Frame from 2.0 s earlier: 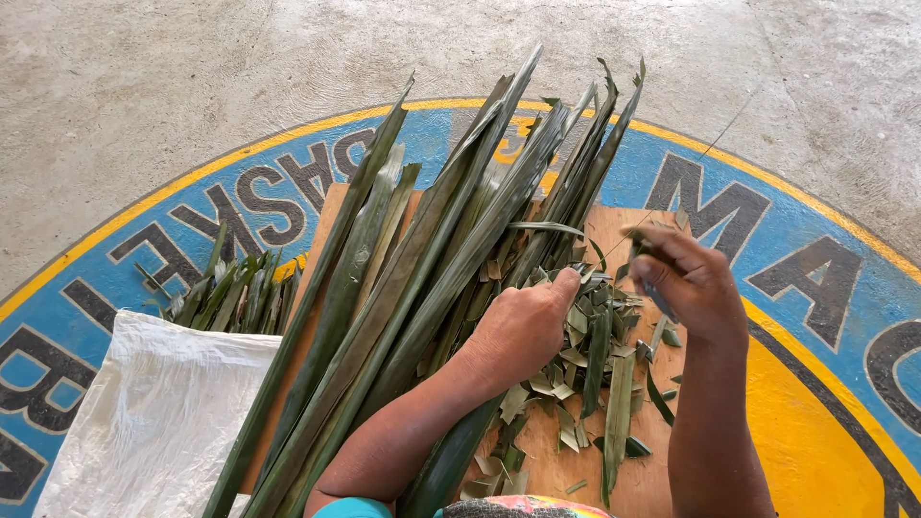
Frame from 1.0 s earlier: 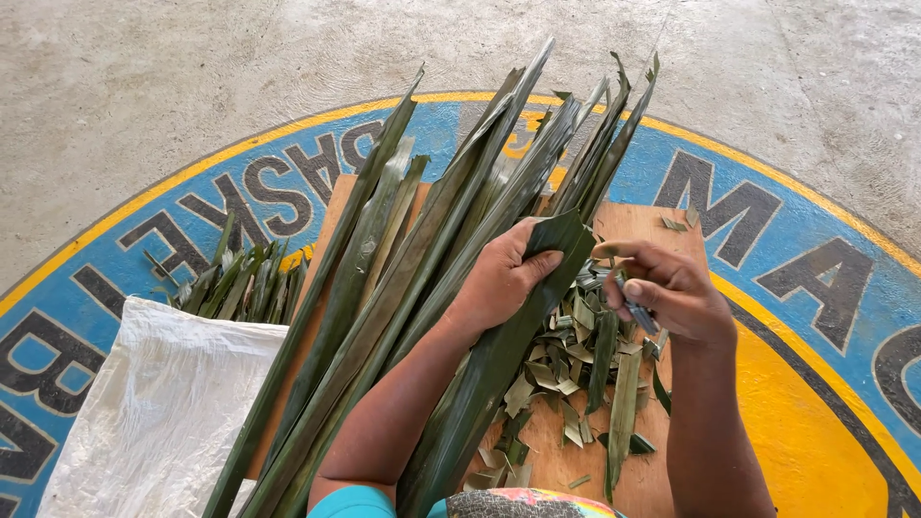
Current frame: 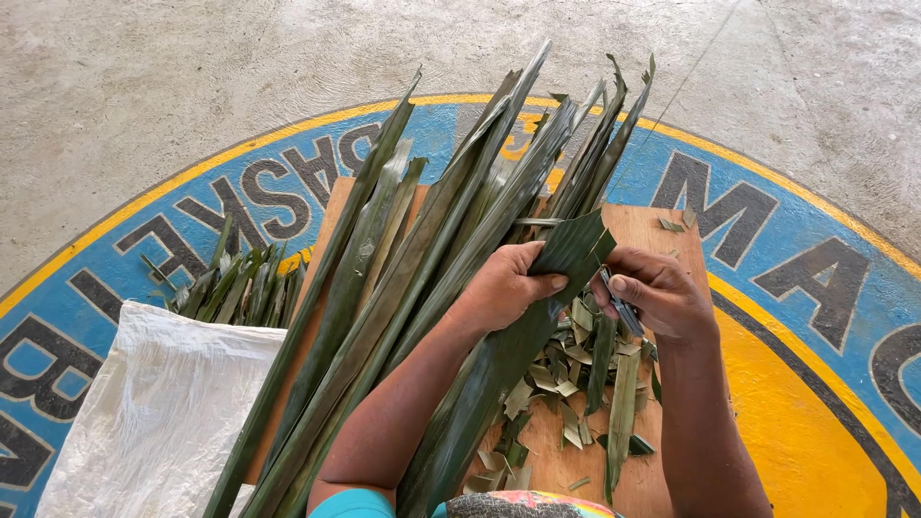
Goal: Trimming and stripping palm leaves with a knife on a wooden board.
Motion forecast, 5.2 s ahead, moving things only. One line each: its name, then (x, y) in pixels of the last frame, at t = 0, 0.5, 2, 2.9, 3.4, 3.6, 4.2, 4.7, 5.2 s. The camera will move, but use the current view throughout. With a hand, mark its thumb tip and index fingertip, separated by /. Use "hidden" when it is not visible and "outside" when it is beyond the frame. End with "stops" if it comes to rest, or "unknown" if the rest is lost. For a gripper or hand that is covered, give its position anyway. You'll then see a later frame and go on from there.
small knife: (623, 308) (635, 307) hidden (618, 316) (595, 317) (604, 318) (624, 310) (642, 303) (598, 319)
broad dark green palm leaf: (504, 363) (507, 368) (515, 377) (476, 407) (468, 420) (471, 412) (467, 427) (471, 417) (465, 428)
left hand: (565, 283)/(572, 273) (574, 290)/(579, 276) (591, 308)/(603, 293) (544, 278)/(543, 270) (547, 276)/(538, 249) (539, 282)/(540, 251) (555, 283)/(555, 255) (549, 280)/(552, 260) (547, 276)/(547, 235)
right hand: (620, 280)/(588, 261) (621, 285)/(605, 272) (628, 291)/(624, 252) (599, 284)/(584, 245) (583, 279)/(574, 236) (584, 281)/(575, 236) (588, 270)/(589, 242) (633, 262)/(613, 235) (591, 271)/(570, 248)

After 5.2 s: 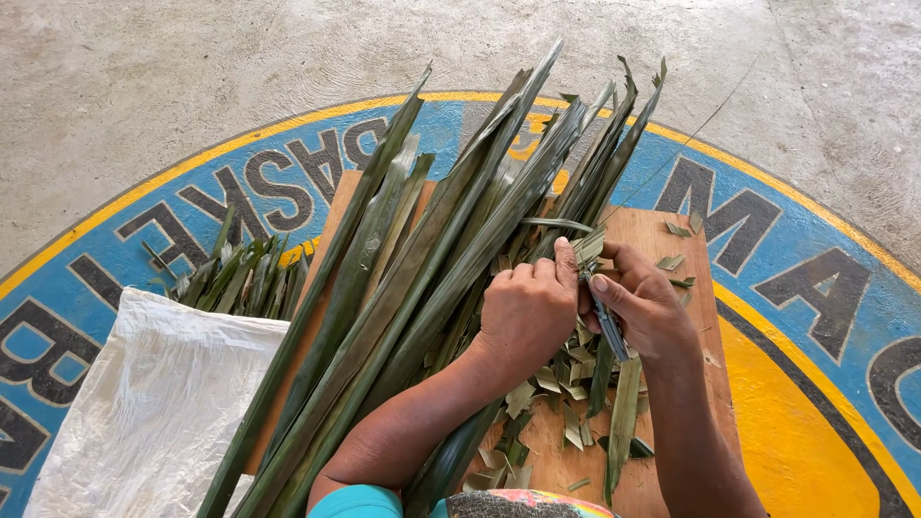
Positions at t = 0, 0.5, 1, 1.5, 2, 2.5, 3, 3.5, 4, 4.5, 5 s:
small knife: (607, 322) (610, 316) (670, 306) (625, 315) (629, 316) (667, 313) (634, 314) hidden hidden hidden (643, 317)
broad dark green palm leaf: (469, 427) (468, 425) (490, 383) (510, 363) (510, 369) (510, 372) (521, 377) (528, 380) (530, 380) (535, 385) (488, 396)
left hand: (557, 278)/(559, 236) (552, 277)/(557, 237) (568, 269)/(563, 273) (574, 255)/(586, 250) (574, 309)/(583, 292) (583, 311)/(589, 301) (592, 303)/(610, 294) (600, 316)/(612, 312) (599, 319)/(611, 318) (605, 332)/(612, 330) (578, 287)/(567, 290)
right hand: (602, 274)/(581, 250) (595, 278)/(591, 255) (653, 269)/(649, 225) (628, 289)/(590, 267) (617, 290)/(600, 270) (655, 288)/(636, 259) (636, 298)/(610, 275) (648, 302)/(631, 285) (638, 302)/(625, 264) (653, 276)/(656, 241) (628, 289)/(611, 250)

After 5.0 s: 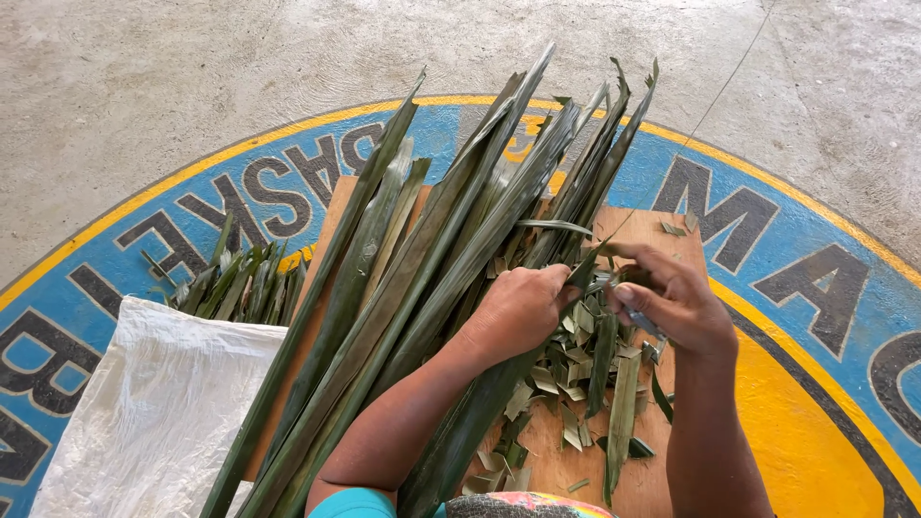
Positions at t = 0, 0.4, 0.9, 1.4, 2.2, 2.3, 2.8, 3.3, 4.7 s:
small knife: (639, 317) (602, 326) (599, 324) (607, 324) (611, 315) (616, 314) (641, 308) (667, 301) (632, 311)
broad dark green palm leaf: (486, 399) (472, 419) (475, 414) (473, 419) (468, 428) (468, 428) (473, 423) (493, 390) (478, 421)
left hand: (574, 288)/(563, 291) (552, 287)/(539, 274) (544, 284)/(539, 279) (551, 280)/(544, 273) (554, 287)/(553, 250) (556, 288)/(556, 251) (559, 288)/(558, 287) (579, 280)/(574, 282) (578, 301)/(563, 305)
right hand: (622, 288)/(606, 250) (582, 289)/(567, 240) (572, 289)/(576, 246) (585, 283)/(576, 261) (590, 277)/(588, 256) (591, 275)/(592, 252) (594, 278)/(601, 245) (661, 258)/(645, 231) (610, 289)/(604, 259)

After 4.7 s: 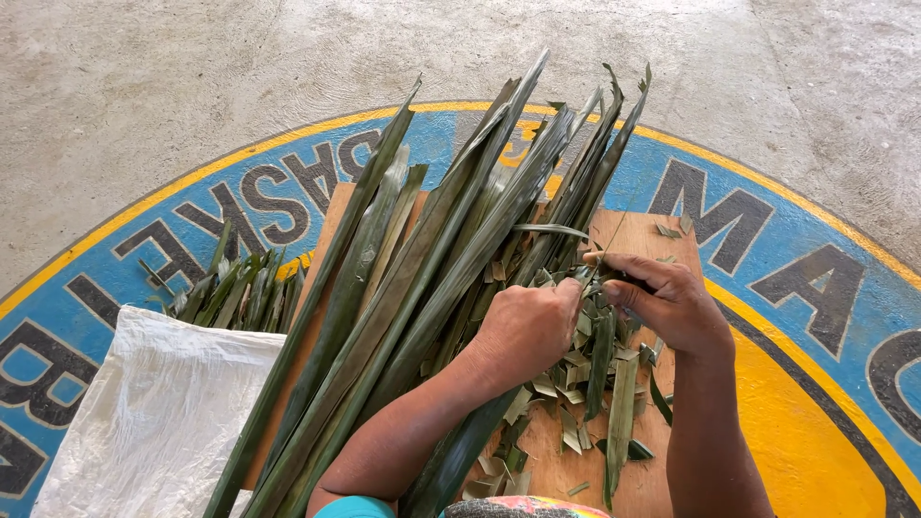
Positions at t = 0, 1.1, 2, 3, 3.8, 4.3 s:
small knife: (629, 311) (621, 321) (632, 306) hidden (628, 312) (594, 323)
broad dark green palm leaf: (476, 423) (505, 374) (497, 370) (510, 376) (480, 403) (468, 431)
left hand: (574, 302)/(560, 306) (572, 276)/(584, 279) (560, 276)/(568, 264) (583, 299)/(591, 285) (554, 278)/(550, 275) (550, 283)/(541, 253)
right hand: (607, 290)/(600, 260) (605, 303)/(584, 283) (634, 275)/(605, 238) (617, 287)/(613, 274) (614, 288)/(599, 244) (582, 283)/(569, 276)

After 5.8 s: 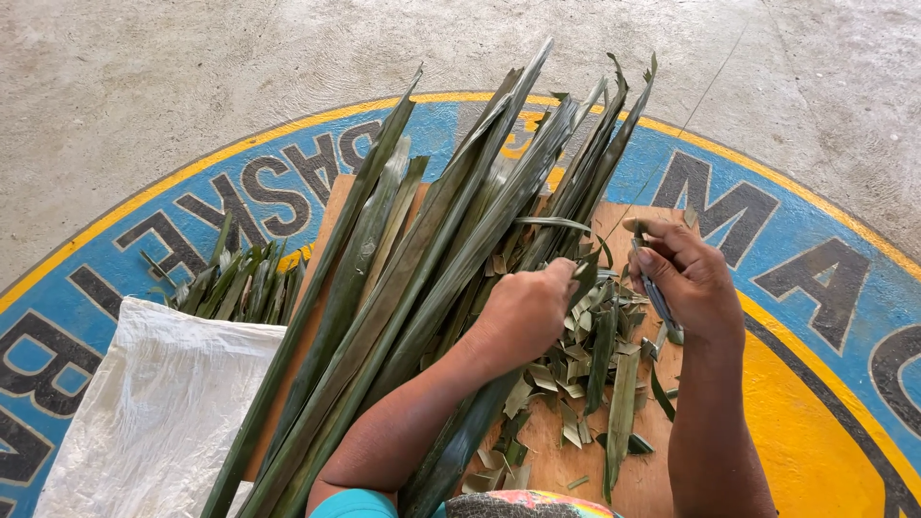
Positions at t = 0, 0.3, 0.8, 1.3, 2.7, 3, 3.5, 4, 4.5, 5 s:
small knife: (656, 296) (638, 308) (634, 305) (646, 313) (636, 300) (651, 294) (644, 297) (660, 292) stops
broad dark green palm leaf: (481, 406) (498, 380) (475, 414) (509, 376) (520, 352) (526, 348) (516, 353) (526, 360) (526, 361) (522, 369)
left hand: (565, 281)/(561, 289) (571, 274)/(570, 273) (560, 292)/(565, 284) (579, 288)/(590, 286) (593, 241)/(588, 219) (596, 280)/(602, 264) (595, 270)/(596, 269) (604, 288)/(602, 283) (608, 292)/(605, 287) (605, 268)/(601, 262)
right hand: (641, 252)/(633, 228) (624, 278)/(606, 250) (610, 271)/(596, 245) (627, 286)/(604, 257) (634, 264)/(616, 252) (649, 250)/(633, 234) (641, 260)/(618, 254) (651, 257)/(637, 248) (657, 245)/(666, 213) (650, 263)/(635, 231)

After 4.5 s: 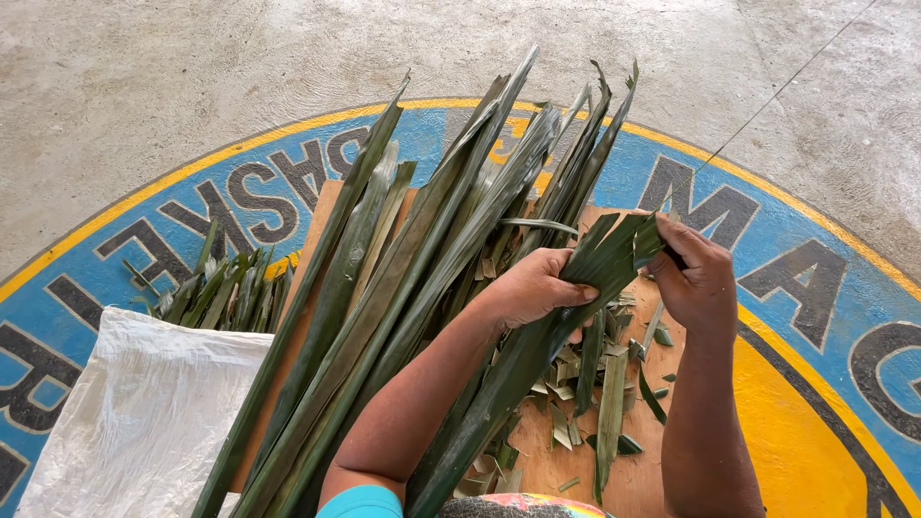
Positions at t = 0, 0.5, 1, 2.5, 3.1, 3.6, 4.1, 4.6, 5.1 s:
small knife: (648, 296) (648, 299) (618, 315) (616, 296) (617, 309) (637, 302) (660, 294) (636, 308) hidden
broad dark green palm leaf: (517, 363) (513, 370) (476, 413) (473, 424) (470, 433) (476, 423) (509, 367) (486, 402) (476, 433)
left hand: (596, 292)/(593, 288) (593, 269)/(589, 263) (561, 272)/(558, 259) (564, 272)/(566, 236) (574, 284)/(571, 241) (570, 283)/(581, 250) (586, 272)/(591, 270) (576, 281)/(570, 276) (574, 298)/(580, 267)
right hand: (644, 246)/(652, 214) (637, 264)/(622, 232) (607, 271)/(602, 225) (603, 263)/(600, 251) (605, 258)/(594, 263) (616, 249)/(621, 233) (660, 249)/(638, 227) (614, 265)/(608, 237) (626, 247)/(621, 227)

